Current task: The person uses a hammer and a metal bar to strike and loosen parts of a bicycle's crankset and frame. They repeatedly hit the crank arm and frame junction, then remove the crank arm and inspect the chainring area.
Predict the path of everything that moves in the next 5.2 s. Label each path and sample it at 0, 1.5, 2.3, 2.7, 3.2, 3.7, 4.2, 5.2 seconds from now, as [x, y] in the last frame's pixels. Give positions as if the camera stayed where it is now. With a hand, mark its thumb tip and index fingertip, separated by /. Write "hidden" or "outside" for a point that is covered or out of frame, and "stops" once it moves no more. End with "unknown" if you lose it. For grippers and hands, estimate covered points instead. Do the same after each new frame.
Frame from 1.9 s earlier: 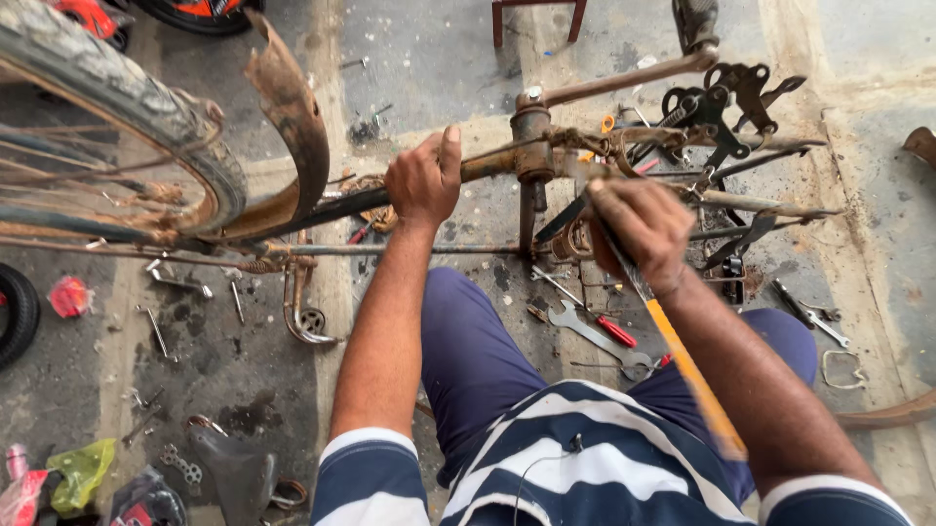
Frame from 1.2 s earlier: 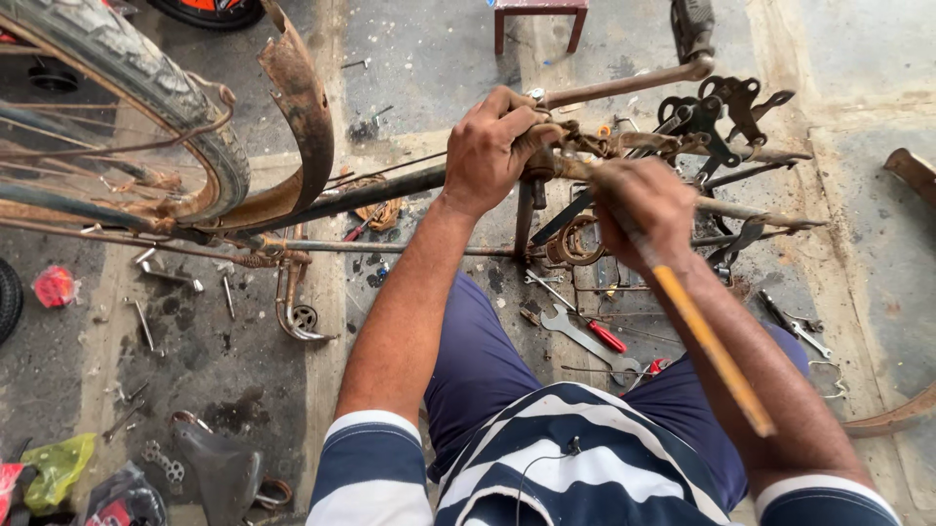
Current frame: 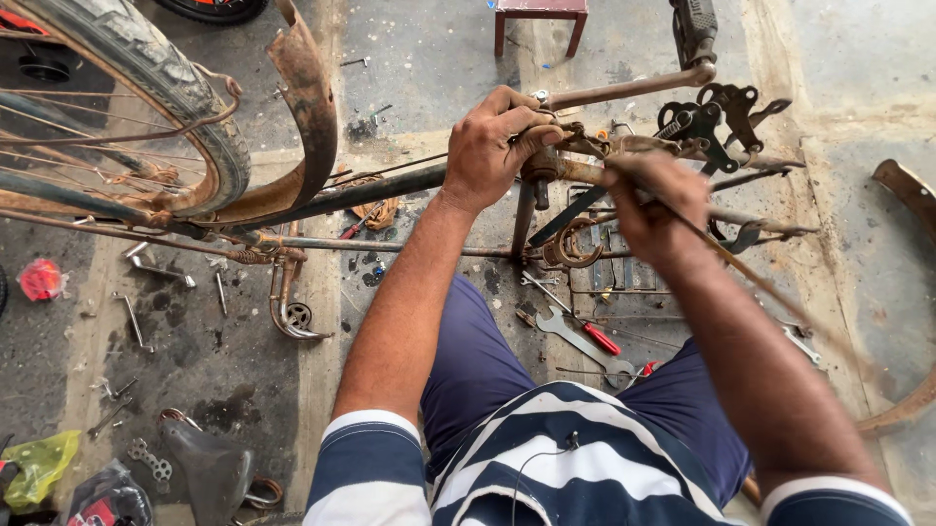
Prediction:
long flat black and yellow metal bar (saw blade): [731, 259] [762, 127] [689, 50] [650, 41] [709, 49] [775, 124] [779, 73] [791, 77]
left hand: [563, 139]/[551, 127] [534, 140]/[541, 129] [557, 144]/[556, 131] [547, 143]/[545, 133] [547, 139]/[541, 127] [549, 143]/[538, 129] [555, 139]/[544, 124] [582, 133]/[586, 134]
right hand: [610, 168]/[608, 167] [620, 145]/[617, 134] [627, 115]/[621, 113] [614, 118]/[607, 109] [634, 112]/[629, 108] [631, 160]/[633, 155] [658, 148]/[658, 152] [655, 138]/[665, 139]

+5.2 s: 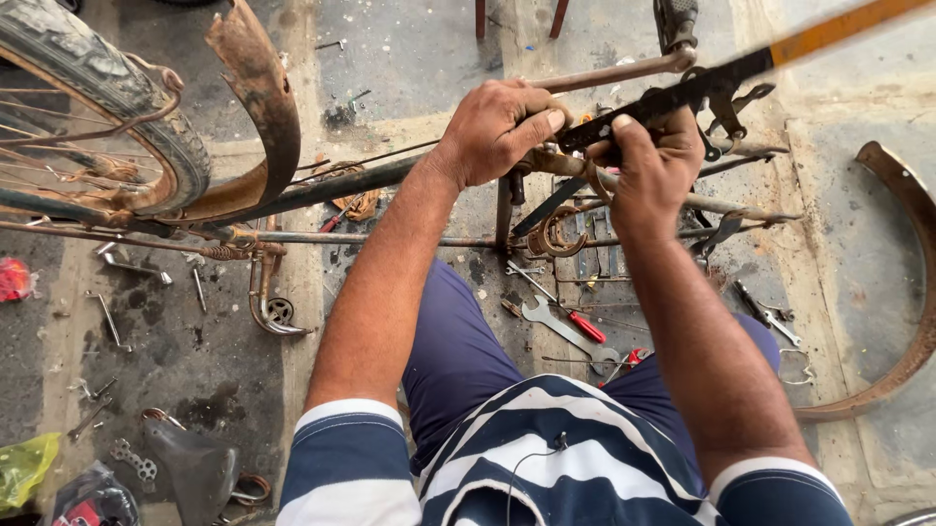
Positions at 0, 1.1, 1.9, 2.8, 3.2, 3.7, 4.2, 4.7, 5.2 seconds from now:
long flat black and yellow metal bar (saw blade): [772, 56] [781, 121] [776, 65] [711, 60] [778, 100] [783, 170] [692, 319] [614, 325] [653, 324]
left hand: [560, 116]/[565, 117] [561, 112]/[559, 118] [565, 140]/[540, 115] [558, 149]/[544, 102] [561, 153]/[545, 105] [556, 150]/[549, 105] [510, 101]/[492, 102] [505, 98]/[490, 106] [513, 81]/[495, 92]
right hand: [635, 120]/[645, 122] [621, 133]/[624, 135] [633, 111]/[642, 109] [614, 121]/[610, 128] [637, 119]/[636, 134] [659, 139]/[664, 154] [609, 211]/[615, 210] [558, 219]/[567, 218] [554, 351]/[549, 345]

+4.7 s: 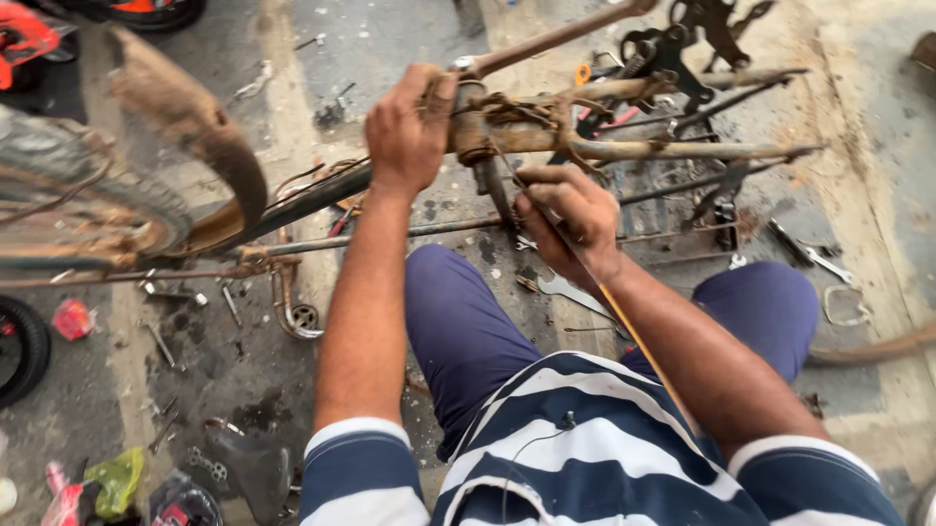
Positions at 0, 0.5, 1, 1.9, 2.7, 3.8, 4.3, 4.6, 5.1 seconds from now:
long flat black and yellow metal bar (saw blade): [608, 300] [659, 285] [700, 274] [698, 208] [669, 137] [719, 142] [738, 177] [738, 174] [751, 178]
left hand: [448, 82]/[444, 88] [451, 62]/[444, 73] [455, 54]/[446, 68] [445, 59]/[446, 70] [455, 74]/[449, 78] [451, 61]/[451, 72] stops
right hand: [532, 197]/[540, 196] [583, 312]/[578, 306] [756, 323]/[752, 273] [732, 278]/[718, 220] [687, 175]/[680, 127] [736, 163]/[730, 144] [750, 192]/[749, 190] [744, 191]/[745, 185] [749, 188]/[751, 180]

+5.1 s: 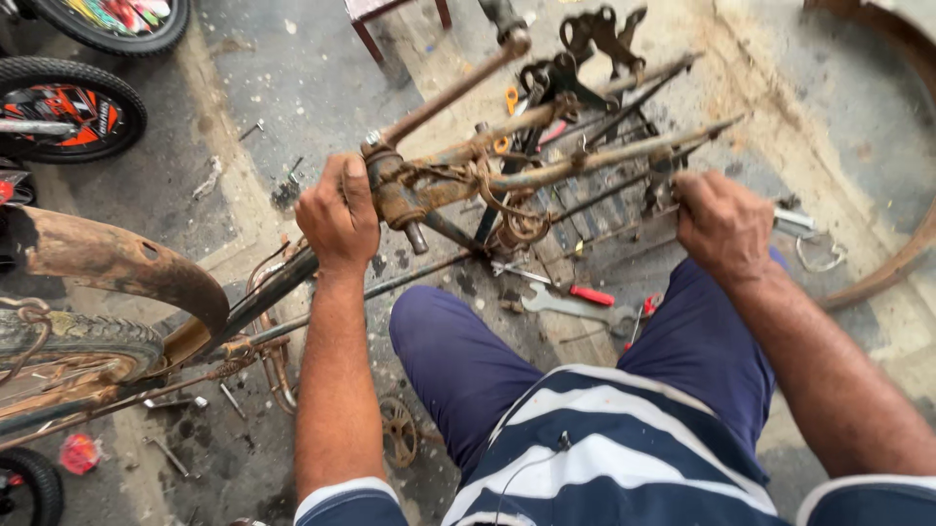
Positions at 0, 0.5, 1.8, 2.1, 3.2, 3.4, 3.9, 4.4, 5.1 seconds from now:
long flat black and yellow metal bar (saw blade): [679, 178] [702, 190] [763, 141] [732, 153] [776, 139] [759, 151] [721, 108] [705, 105] [724, 126]
right hand: [680, 188]/[679, 180] [684, 187]/[688, 189] [649, 149]/[638, 129] [646, 146]/[642, 141] [671, 160]/[652, 135] [629, 162]/[639, 147] [595, 162]/[619, 162] [582, 132]/[620, 147] [596, 153]/[612, 157]

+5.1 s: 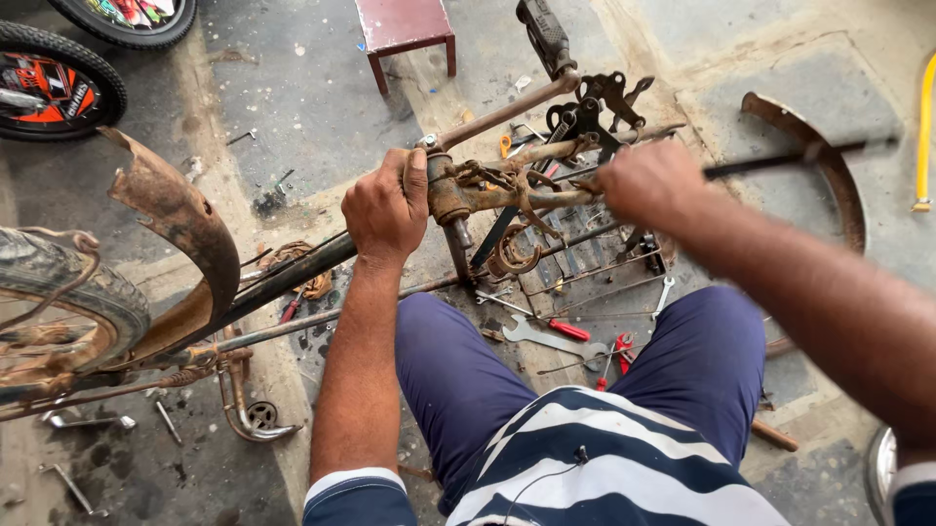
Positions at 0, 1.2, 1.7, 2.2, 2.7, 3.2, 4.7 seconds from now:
long flat black and yellow metal bar (saw blade): [728, 168] [714, 180] [761, 156] [771, 178] [750, 158] [711, 156] [651, 207]
left hand: [419, 152]/[416, 166] [415, 154]/[411, 164] [418, 149]/[412, 161] [419, 146]/[414, 156] [415, 150]/[409, 161] [364, 158]/[323, 132] [397, 170]/[368, 155]
right hand: [620, 180]/[629, 187] [632, 163]/[635, 173] [656, 165]/[655, 168] [665, 188]/[655, 172] [640, 172]/[637, 172] [625, 179]/[619, 173] [587, 208]/[608, 214]

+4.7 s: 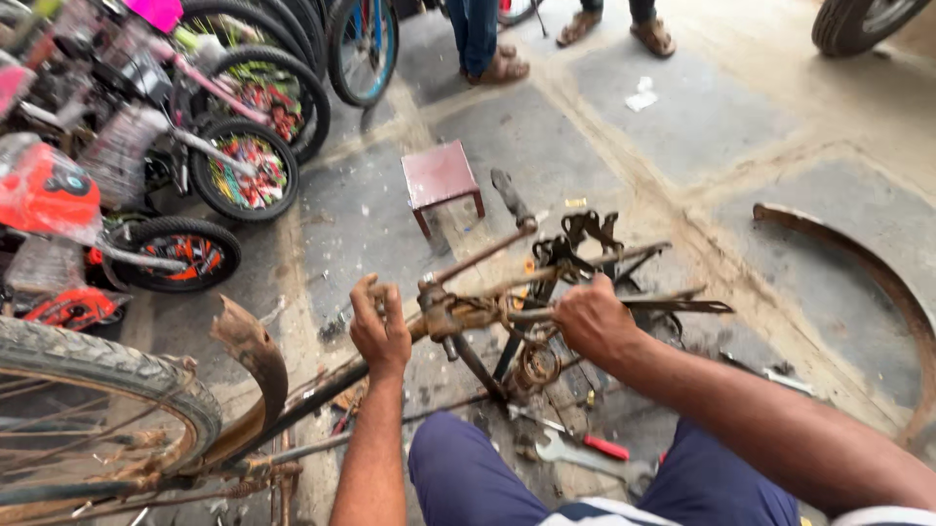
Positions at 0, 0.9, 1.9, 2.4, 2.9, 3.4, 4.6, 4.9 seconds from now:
long flat black and yellow metal bar (saw blade): [629, 304] [636, 368] [615, 360] [637, 419] [622, 422] [619, 489] [619, 317] [619, 249]
left hand: [392, 288]/[374, 277] [393, 273]/[379, 263] [396, 277]/[382, 264] stops
right hand: [575, 307]/[594, 312] [591, 338]/[587, 338] [591, 353]/[586, 343] [580, 409]/[577, 393] [560, 368]/[559, 357] [571, 469]/[573, 472] [576, 313]/[556, 302] [553, 271]/[528, 262]

